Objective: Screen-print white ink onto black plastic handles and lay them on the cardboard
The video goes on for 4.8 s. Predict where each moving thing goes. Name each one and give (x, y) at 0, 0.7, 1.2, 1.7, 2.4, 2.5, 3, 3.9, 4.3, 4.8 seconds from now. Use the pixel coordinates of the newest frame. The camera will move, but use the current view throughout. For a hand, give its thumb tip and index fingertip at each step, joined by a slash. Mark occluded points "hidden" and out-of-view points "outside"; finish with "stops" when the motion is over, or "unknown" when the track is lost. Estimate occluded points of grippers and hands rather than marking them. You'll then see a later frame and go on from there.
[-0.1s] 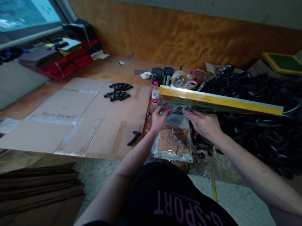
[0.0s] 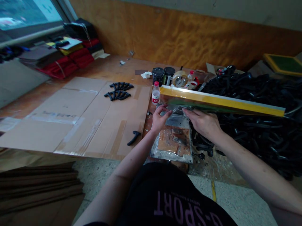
slim metal utility knife: (185, 110) (180, 108) (178, 107) (178, 107) (178, 107) (178, 107) (178, 107) (183, 109) (186, 112) (191, 126)
left hand: (171, 112)/(168, 113) (172, 113)/(170, 116) (172, 113)/(170, 116) (171, 113)/(170, 116) (172, 113)/(170, 116) (172, 113)/(170, 116) (172, 113)/(170, 116) (171, 114)/(170, 117) (168, 119)/(164, 118) (176, 118)/(178, 109)
right hand: (191, 117)/(183, 109) (189, 115)/(181, 107) (187, 114)/(179, 106) (188, 115)/(179, 106) (189, 115)/(180, 107) (189, 115)/(180, 106) (188, 114)/(180, 107) (194, 115)/(185, 108) (194, 119)/(187, 113) (191, 127)/(187, 123)

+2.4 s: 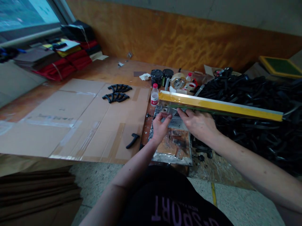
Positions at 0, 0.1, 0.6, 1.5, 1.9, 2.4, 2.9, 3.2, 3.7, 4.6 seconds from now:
slim metal utility knife: (177, 110) (177, 110) (177, 110) (182, 111) (185, 115) (190, 129) (192, 134) (187, 137) (175, 137) (172, 142)
aluminium printing screen with green mesh: (213, 107) (213, 107) (213, 107) (213, 107) (213, 107) (209, 106) (207, 103) (201, 101) stops
scrap of clear tape: hidden hidden hidden hidden hidden (173, 121) (175, 129) (175, 133) (169, 142) (166, 148)
left hand: (171, 116)/(169, 118) (171, 116)/(169, 119) (171, 116)/(169, 119) (171, 117)/(169, 120) (167, 122)/(163, 120) (175, 120)/(177, 112) (176, 128)/(175, 113) (177, 135)/(174, 124) (170, 140)/(167, 138) (169, 149)/(161, 148)
right hand: (188, 118)/(179, 110) (188, 118)/(179, 109) (187, 117)/(179, 110) (193, 119)/(184, 111) (194, 122)/(186, 115) (190, 130)/(186, 126) (191, 136)/(188, 132) (183, 137)/(180, 133) (173, 139)/(171, 140) (169, 148)/(171, 151)

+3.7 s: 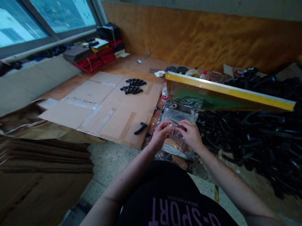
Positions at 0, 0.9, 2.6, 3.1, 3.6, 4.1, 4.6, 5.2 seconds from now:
slim metal utility knife: (179, 126) (173, 131) hidden (120, 114) (149, 126) (154, 124) (154, 120) (154, 117)
aluminium printing screen with green mesh: (216, 95) (216, 95) (216, 95) (216, 95) (216, 95) (216, 95) (216, 95) (187, 135)
scrap of clear tape: (172, 129) (169, 135) hidden hidden hidden hidden hidden hidden
left hand: (173, 126)/(171, 125) (171, 135)/(165, 134) unknown
right hand: (176, 127)/(175, 128) (172, 135)/(173, 139) unknown

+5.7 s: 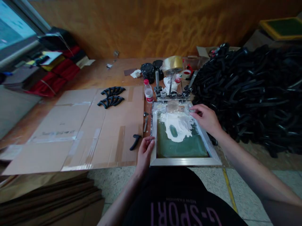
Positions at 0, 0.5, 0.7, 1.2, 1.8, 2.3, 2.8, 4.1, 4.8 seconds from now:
small translucent ink scraper: (188, 110) (173, 119) (171, 131) (167, 131) (166, 131) hidden hidden (166, 134) hidden
left hand: (153, 142)/(153, 140) (154, 141)/(153, 140) (154, 141)/(153, 140) (153, 141)/(153, 140) (152, 141)/(153, 140) (152, 142)/(153, 140) (152, 142)/(153, 140) (157, 144)/(153, 132) (158, 143)/(157, 135)
right hand: (191, 113)/(189, 111) (170, 121)/(171, 123) (168, 134)/(171, 136) (167, 137)/(171, 140) (166, 138)/(170, 141) (160, 139)/(164, 140) (160, 137)/(164, 140) (167, 136)/(167, 139) (162, 138)/(161, 142)

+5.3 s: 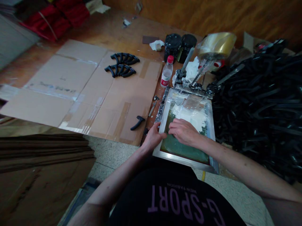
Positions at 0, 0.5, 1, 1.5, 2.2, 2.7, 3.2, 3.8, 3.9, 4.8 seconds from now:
small translucent ink scraper: hidden hidden hidden hidden (175, 127) (192, 131) (191, 106) (188, 108) (188, 109) (187, 131)
right hand: (172, 132)/(172, 137) (170, 132)/(172, 136) (168, 132)/(171, 135) (168, 131)/(171, 135) (172, 129)/(174, 132) (192, 133)/(192, 136) (193, 111)/(191, 101) (189, 113)/(189, 109) (189, 115)/(190, 113) (197, 138)/(190, 140)

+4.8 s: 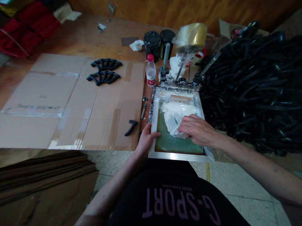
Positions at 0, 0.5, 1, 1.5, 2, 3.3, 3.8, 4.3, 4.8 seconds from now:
small translucent ink scraper: (177, 127) (177, 105) (186, 101) (169, 122) (167, 121) hidden hidden hidden hidden
left hand: (159, 134)/(157, 125) (160, 133)/(157, 125) (160, 132)/(157, 125) (160, 134)/(156, 124) (159, 134)/(156, 124) (163, 131)/(159, 128) (170, 133)/(165, 135) stops
right hand: (188, 132)/(181, 136) (182, 108)/(179, 100) (193, 104)/(190, 103) (169, 129)/(173, 132) (165, 131)/(169, 135) (186, 154)/(178, 150) stops

